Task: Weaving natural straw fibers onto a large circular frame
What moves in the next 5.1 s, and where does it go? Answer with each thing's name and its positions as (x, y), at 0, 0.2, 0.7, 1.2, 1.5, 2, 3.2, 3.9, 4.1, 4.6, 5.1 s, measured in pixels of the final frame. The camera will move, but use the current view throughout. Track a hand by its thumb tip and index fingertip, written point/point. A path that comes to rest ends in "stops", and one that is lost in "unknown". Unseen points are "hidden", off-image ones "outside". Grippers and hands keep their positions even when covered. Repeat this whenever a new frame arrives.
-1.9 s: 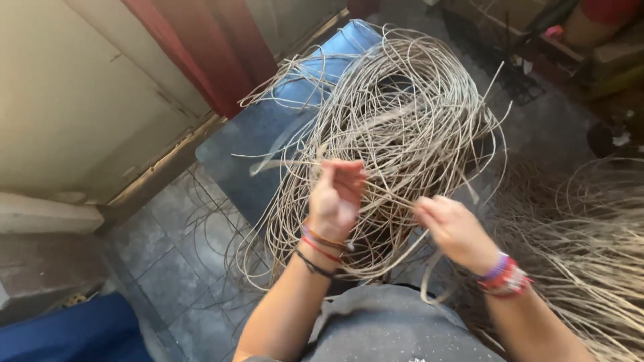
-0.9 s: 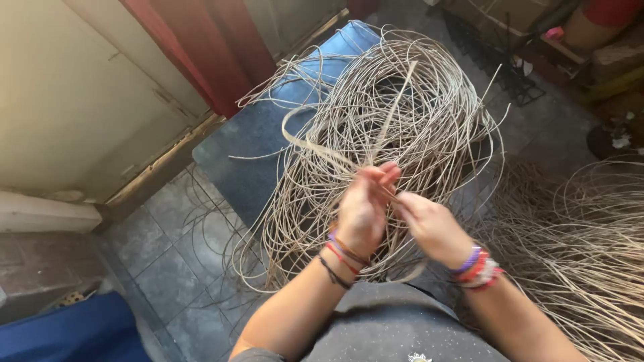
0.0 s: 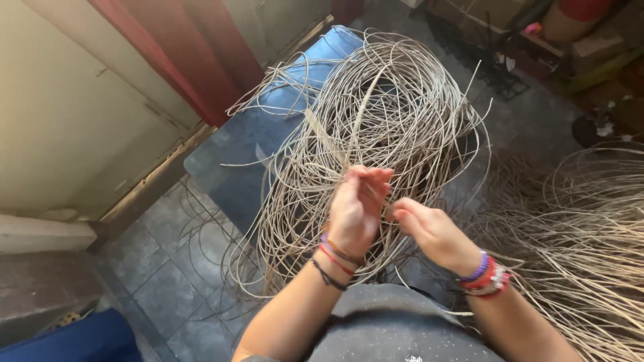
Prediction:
long thin straw strand: (384, 203) (396, 203) (404, 219) (403, 218) (413, 219) (403, 240) (414, 292) (455, 352) outside outside outside
left hand: (350, 169)/(366, 175) (332, 164)/(346, 165) (317, 159)/(333, 162) (324, 156)/(326, 146) (320, 157)/(329, 149) (343, 190)/(358, 204) (364, 225)/(392, 227) (461, 303)/(481, 329) (505, 330)/outside outside outside
right hand: (399, 215)/(386, 215) (425, 221)/(416, 220) (422, 230)/(418, 230) (421, 227)/(409, 224) (440, 231)/(425, 231) (429, 223)/(416, 242) (430, 294)/(422, 300) outside/(441, 361) outside outside outside

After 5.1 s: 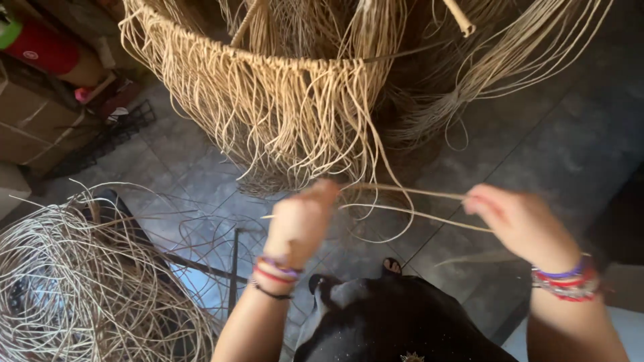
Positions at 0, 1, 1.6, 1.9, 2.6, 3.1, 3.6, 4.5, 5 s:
long thin straw strand: (413, 192) (465, 203) (429, 177) (402, 163) (403, 110) (406, 94) (383, 46) (428, 60) (420, 67)
left hand: (321, 204)/(331, 199) (482, 222)/(456, 207) (424, 188)/(413, 176) (374, 196)/(377, 173) (344, 113)/(346, 109) (353, 119)/(356, 111) (406, 102)/(391, 63) (424, 48)/(413, 49) (430, 87)/(427, 75)
right hand: (475, 205)/(468, 212) (475, 210)/(462, 201) (440, 176)/(451, 179) (429, 161)/(434, 163) (458, 113)/(457, 120) (466, 80)/(458, 77) (405, 42)/(399, 40) (435, 77)/(431, 75) (428, 85)/(425, 86)

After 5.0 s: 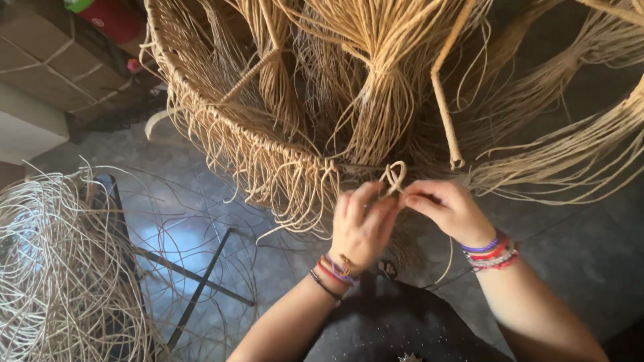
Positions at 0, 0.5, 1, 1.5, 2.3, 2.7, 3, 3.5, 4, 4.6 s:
long thin straw strand: (395, 178) (388, 187) (393, 186) (390, 188) (388, 184) (386, 182) (385, 183) (380, 182) (377, 180) (375, 191)
left hand: (396, 205)/(394, 195) (383, 242)/(382, 230) (381, 189)/(377, 187) (370, 201)/(366, 186) (290, 175)/(303, 162) (289, 186)/(302, 170) (298, 192)/(308, 183) (299, 188)/(309, 180) (336, 193)/(349, 184) (369, 207)/(372, 171)
right hand: (402, 197)/(399, 195) (394, 197)/(394, 192) (404, 196)/(397, 194) (399, 200)/(393, 195) (394, 199)/(388, 200) (393, 198)/(388, 201) (391, 204)/(384, 204) (381, 207)/(374, 207) (381, 203)/(373, 203) (376, 201)/(367, 198)

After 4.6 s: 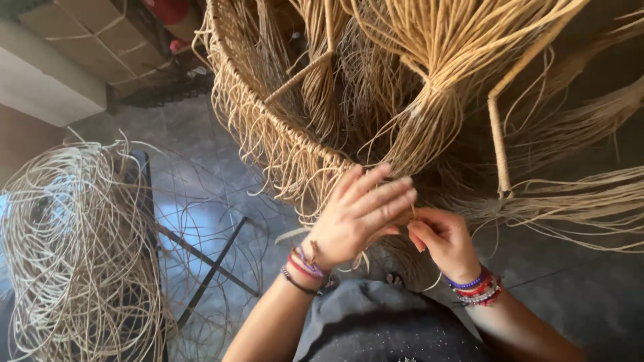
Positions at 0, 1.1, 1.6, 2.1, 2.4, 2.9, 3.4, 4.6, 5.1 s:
long thin straw strand: (413, 211) (405, 189) (400, 191) (366, 184) (363, 202) hidden hidden hidden hidden
left hand: (406, 228)/(415, 193) (383, 138)/(409, 162) (357, 196)/(366, 233) (317, 191)/(332, 219) (363, 244)/(375, 248) (240, 290)/(249, 281) outside/(99, 355) (25, 310)/(20, 305) (15, 320)/(15, 313)
right hand: (409, 221)/(400, 217) (407, 235)/(398, 232) (417, 197)/(419, 178) (417, 191)/(424, 183) (414, 198)/(417, 181) (275, 319)/(258, 311) outside/(113, 361) (85, 266)/(61, 264) (31, 289)/(6, 297)

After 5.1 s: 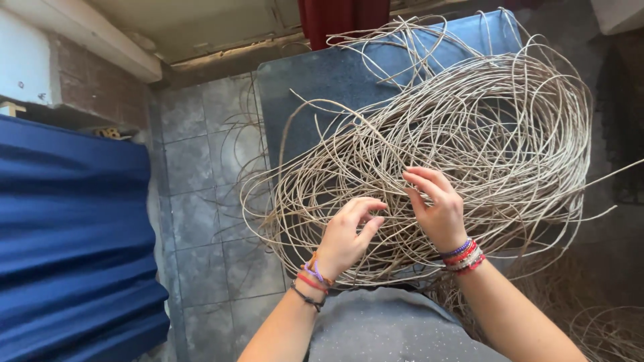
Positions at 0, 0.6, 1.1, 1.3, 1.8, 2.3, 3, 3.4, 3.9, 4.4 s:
long thin straw strand: (394, 156) (415, 219) (398, 215) (429, 222) (393, 249) (398, 310) (444, 281) (427, 303) (427, 336) outside
left hand: (381, 218)/(386, 207) (390, 241)/(392, 232) (388, 239)/(393, 231) (390, 245)/(413, 239) (374, 275)/(370, 287) (388, 219)/(391, 242) (406, 351)/(426, 338) (436, 269)/(441, 293) (414, 296)/(412, 327) outside
right hand: (407, 187)/(404, 173) (435, 229)/(431, 213) (430, 236)/(425, 207) (439, 239)/(433, 231) (396, 292)/(385, 266) (406, 346)/(389, 349) (435, 291)/(416, 284) (431, 333)/(424, 314) (435, 342)/(431, 341) outside

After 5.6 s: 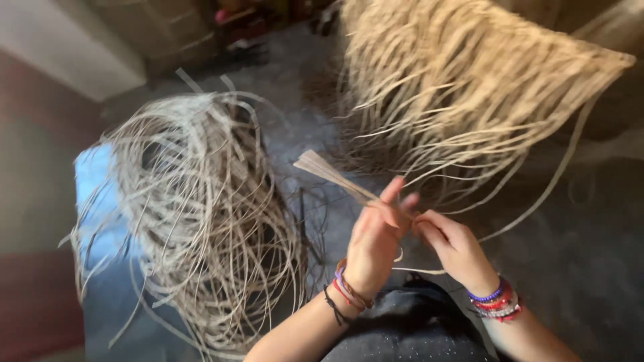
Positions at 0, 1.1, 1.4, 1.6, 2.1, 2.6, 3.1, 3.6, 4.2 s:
long thin straw strand: (411, 217) (624, 264) outside outside outside (640, 219) (632, 186) outside (630, 120)
left hand: (376, 209)/(393, 226) outside/(630, 277) outside (600, 236)/(586, 236) (625, 260)/(615, 259) (631, 224)/(611, 218) (632, 198)/(612, 187) outside (579, 117)/(575, 117)
right hand: (421, 227)/(411, 227) (629, 286)/(611, 286) outside outside outside outside/(641, 211) (639, 195)/(618, 192) (629, 177)/(627, 177) outside

